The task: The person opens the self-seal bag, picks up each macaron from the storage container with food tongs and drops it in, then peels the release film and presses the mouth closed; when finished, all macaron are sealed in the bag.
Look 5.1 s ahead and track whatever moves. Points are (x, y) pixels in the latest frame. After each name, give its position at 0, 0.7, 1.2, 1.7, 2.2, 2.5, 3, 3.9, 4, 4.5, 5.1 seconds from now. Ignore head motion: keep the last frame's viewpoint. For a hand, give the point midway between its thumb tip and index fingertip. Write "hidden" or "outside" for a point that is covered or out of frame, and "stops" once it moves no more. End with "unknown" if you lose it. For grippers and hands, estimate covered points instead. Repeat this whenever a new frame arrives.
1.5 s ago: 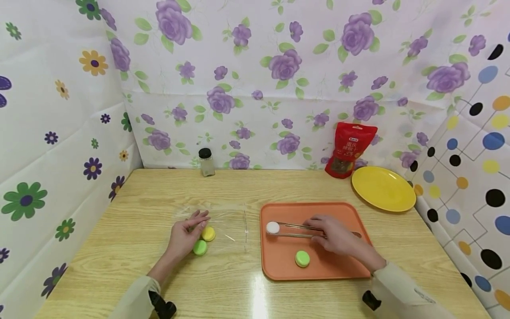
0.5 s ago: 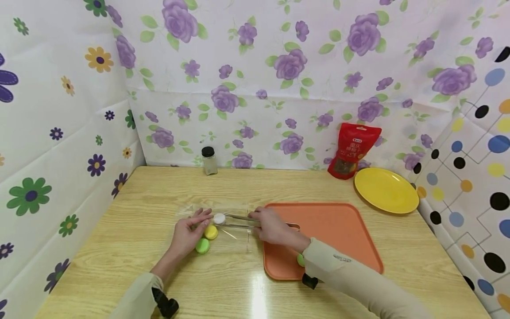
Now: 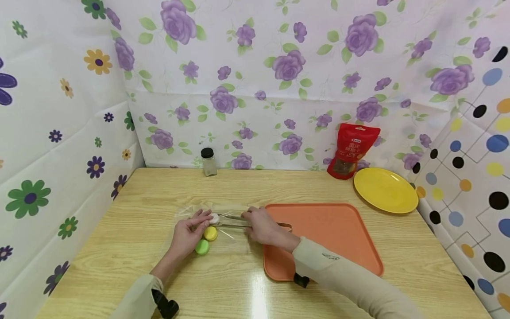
metal food tongs: (249, 223) (255, 222) (285, 228) (324, 242) (349, 257) (354, 264) (352, 266) (307, 238) (299, 236) (274, 231) (273, 228)
green macaron: (303, 260) (303, 260) (303, 260) (303, 260) (303, 260) (303, 260) (305, 259) (265, 235) (257, 234) (234, 234) (234, 231)
right hand: (241, 222) (247, 220) (273, 228) (308, 240) (332, 255) (336, 260) (335, 262) (294, 237) (287, 234) (266, 230) (264, 227)

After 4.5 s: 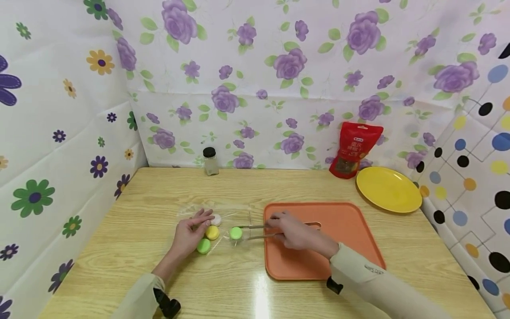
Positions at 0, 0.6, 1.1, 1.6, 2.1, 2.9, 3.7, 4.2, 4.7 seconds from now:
metal food tongs: (276, 230) (274, 228) (259, 235) (255, 236) (260, 236) (361, 237) (414, 264) (414, 266) hidden
green macaron: (236, 233) (235, 230) (219, 244) stops
right hand: (267, 230) (266, 227) (251, 233) (248, 235) (254, 233) (345, 231) (398, 247) (398, 251) unknown

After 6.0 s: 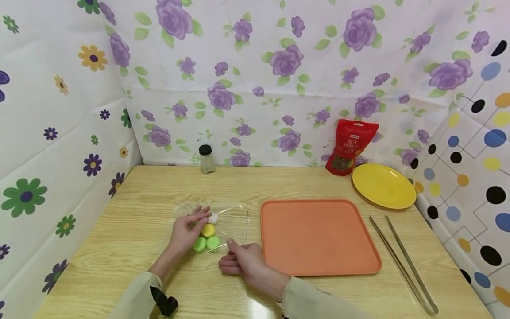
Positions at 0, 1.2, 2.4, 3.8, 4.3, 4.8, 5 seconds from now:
clear self-seal bag: (215, 229) (214, 230) (219, 229) (224, 208) (236, 231) (267, 265) (273, 266)
pale pink macaron: (212, 218) (212, 218) (212, 218) (212, 215) (231, 240) (259, 286) (265, 287)
green macaron: (213, 243) (213, 243) (213, 243) (240, 217) (259, 246) (290, 292) (294, 294)
left hand: (208, 215) (206, 215) (224, 200) (184, 193) (195, 211) (224, 244) (231, 244)
right hand: (225, 244) (223, 241) (233, 241) (252, 189) (271, 202) (301, 243) (307, 246)

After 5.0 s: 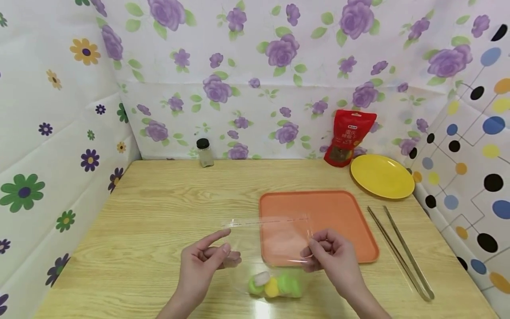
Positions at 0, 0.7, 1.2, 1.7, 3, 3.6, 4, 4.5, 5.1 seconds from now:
thin clear release film strip: (269, 221) (274, 224) (272, 227) (255, 233) (390, 247) (376, 261) stops
left hand: (229, 236) (231, 241) (236, 245) (234, 244) (230, 241) (231, 241) (231, 240) (226, 236) (225, 233)
right hand: (304, 237) (229, 233) (234, 235) (257, 214) (394, 222) (388, 220) (316, 226) (304, 227) (303, 227)

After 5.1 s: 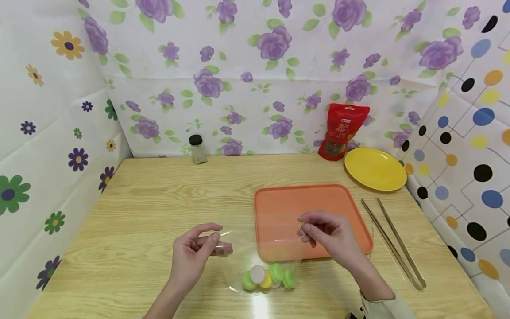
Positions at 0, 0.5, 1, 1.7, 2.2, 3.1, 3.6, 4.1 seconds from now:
left hand: (219, 230) (218, 235) (215, 237) (219, 237) (219, 236) (233, 248) (229, 251) (224, 251)
right hand: (298, 223) (298, 227) (299, 234) (296, 236) (284, 226) (238, 248) (268, 246) (289, 243)

